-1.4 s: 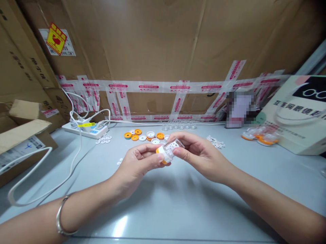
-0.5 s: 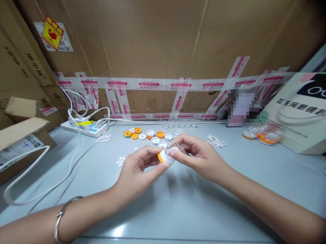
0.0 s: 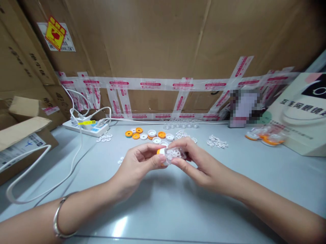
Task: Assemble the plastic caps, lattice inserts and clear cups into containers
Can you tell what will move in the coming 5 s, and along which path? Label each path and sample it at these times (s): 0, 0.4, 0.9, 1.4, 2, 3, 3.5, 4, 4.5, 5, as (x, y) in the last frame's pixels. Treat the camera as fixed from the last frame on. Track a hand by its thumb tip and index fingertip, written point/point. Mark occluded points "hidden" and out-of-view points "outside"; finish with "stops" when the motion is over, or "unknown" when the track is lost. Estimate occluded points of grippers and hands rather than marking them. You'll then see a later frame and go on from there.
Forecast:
clear cup container with orange and white cap: (170, 155) (170, 170) (170, 164) (165, 149) (168, 156) (164, 157) (164, 170) (162, 153) stops
left hand: (168, 157)/(166, 150) (170, 166)/(170, 164) (172, 165)/(169, 163) (165, 153)/(158, 153) (169, 170)/(174, 142) (167, 182)/(170, 146) (162, 161)/(156, 166) (160, 144)/(164, 146) (162, 150)/(163, 143) (161, 151)/(166, 144)
right hand: (173, 160)/(169, 152) (183, 170)/(168, 171) (177, 169)/(171, 164) (166, 163)/(164, 133) (172, 165)/(166, 140) (168, 164)/(155, 160) (158, 180)/(152, 176) (161, 162)/(156, 153) (163, 163)/(168, 153) (164, 162)/(167, 155)

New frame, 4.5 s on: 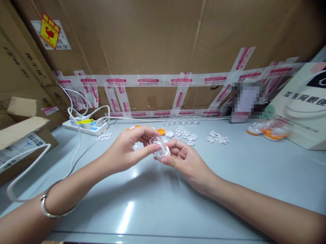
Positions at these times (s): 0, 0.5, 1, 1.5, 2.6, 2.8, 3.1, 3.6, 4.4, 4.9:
clear cup container with orange and white cap: (160, 149) (160, 151) (160, 152) (162, 143) (213, 109) (256, 114) (274, 133) (273, 136) (275, 136) (277, 137)
left hand: (159, 147)/(160, 140) (158, 148)/(162, 141) (160, 141)/(167, 135) (159, 136)/(157, 127) (154, 142)/(157, 134) (142, 130)/(145, 125) (112, 125)/(113, 126) (106, 137)/(106, 138) (165, 157)/(165, 161) (129, 131)/(130, 132)
right hand: (159, 159)/(165, 149) (160, 158)/(164, 152) (165, 151)/(158, 150) (166, 139)/(158, 142) (208, 108)/(207, 110) (246, 114)/(255, 116) (260, 137)/(274, 135) (258, 136)/(281, 133) (254, 128)/(263, 122) (220, 130)/(220, 129)

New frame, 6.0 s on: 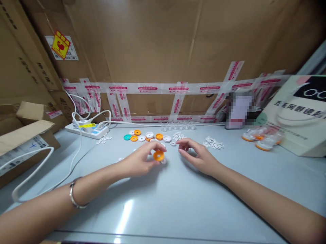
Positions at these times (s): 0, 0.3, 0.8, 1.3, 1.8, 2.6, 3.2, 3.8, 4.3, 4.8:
orange plastic cap: (158, 156) (162, 160) (164, 162) stops
left hand: (159, 162)/(165, 153) (164, 167)/(170, 158) (132, 147)/(133, 147) (131, 155)/(132, 155) (103, 152)/(105, 154) (105, 152)/(107, 156) (138, 154)/(139, 154) (161, 159)/(162, 163) (161, 161)/(163, 163) (161, 161)/(163, 164)
right hand: (181, 151)/(176, 146) (180, 151)/(175, 147) (176, 156)/(172, 150) (167, 170)/(162, 155) (167, 168)/(163, 156) (168, 169)/(165, 156) (167, 170)/(165, 156) (167, 167)/(163, 155) (166, 167)/(164, 157) (166, 168)/(163, 158)

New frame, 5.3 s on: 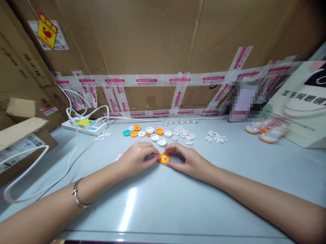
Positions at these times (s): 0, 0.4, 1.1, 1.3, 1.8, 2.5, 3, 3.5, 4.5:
left hand: (159, 157)/(161, 158) (159, 162)/(162, 163) (159, 162)/(163, 161) (158, 161)/(167, 157) (159, 161)/(168, 155) (160, 163)/(167, 159) (139, 144)/(136, 144) (136, 147)/(138, 147) (162, 158)/(163, 160)
right hand: (167, 164)/(165, 153) (168, 162)/(165, 156) (168, 159)/(165, 160) (169, 158)/(165, 156) (170, 158)/(164, 155) (170, 159)/(162, 158) (170, 159)/(166, 156) stops

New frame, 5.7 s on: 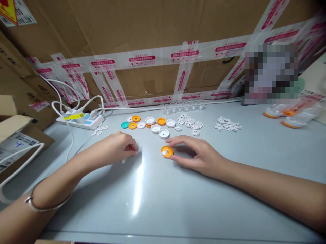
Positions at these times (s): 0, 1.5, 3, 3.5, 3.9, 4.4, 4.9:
orange plastic cap: (167, 152) (167, 152) (169, 152) (168, 153) (170, 154) (173, 143) (175, 145)
white plastic cap: (164, 134) (164, 134) (165, 132) (157, 143) (163, 151) (161, 143) (165, 143)
small white plastic gear: (164, 153) hidden (166, 155) (166, 155) (168, 151) (170, 144) (172, 146)
small white plastic gear: hidden (166, 152) (170, 150) (170, 151) (172, 152) (175, 141) (177, 142)
left hand: (134, 151)/(135, 155) (162, 159)/(168, 155) (165, 136)/(173, 127) (158, 149)/(164, 139) (160, 156)/(169, 148) (160, 152)/(164, 138) (164, 152)/(168, 136)
right hand: (172, 157)/(169, 149) (176, 152)/(170, 152) (173, 161)/(165, 148) (172, 160)/(166, 150) (171, 161)/(166, 151) (174, 150)/(172, 140) (175, 153)/(173, 142)

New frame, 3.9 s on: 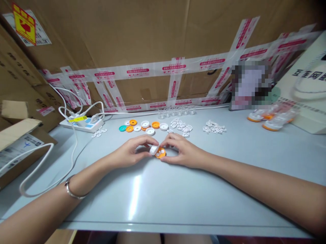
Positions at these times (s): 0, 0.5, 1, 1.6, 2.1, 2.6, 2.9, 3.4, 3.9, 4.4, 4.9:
orange plastic cap: (161, 153) (163, 143) (164, 144) (164, 145) (164, 147) (164, 149) (164, 150) (165, 149) (165, 152) (165, 154) (164, 156)
white plastic cap: (154, 150) (152, 142) (154, 142) (157, 146) (157, 147) (158, 150) (158, 151) (158, 149) (158, 153) (158, 156) (157, 157)
small white plastic gear: (162, 151) (165, 141) (166, 142) (165, 144) hidden hidden hidden hidden hidden hidden hidden
left hand: (151, 154)/(159, 147) (150, 150)/(154, 138) (153, 150)/(157, 136) (155, 153)/(160, 142) (155, 153)/(160, 145) (153, 155)/(163, 145) (153, 156)/(161, 148) (154, 154)/(164, 146) (152, 158)/(165, 152) (155, 160)/(166, 153) (154, 162)/(164, 156)
right hand: (162, 159)/(158, 150) (163, 148)/(163, 141) (163, 151)/(163, 142) (162, 154)/(163, 145) (161, 156)/(163, 147) (159, 159)/(162, 150) (159, 161)/(161, 150) (160, 158)/(162, 149) (160, 163)/(162, 151) (159, 166)/(160, 154) (159, 168)/(162, 155)

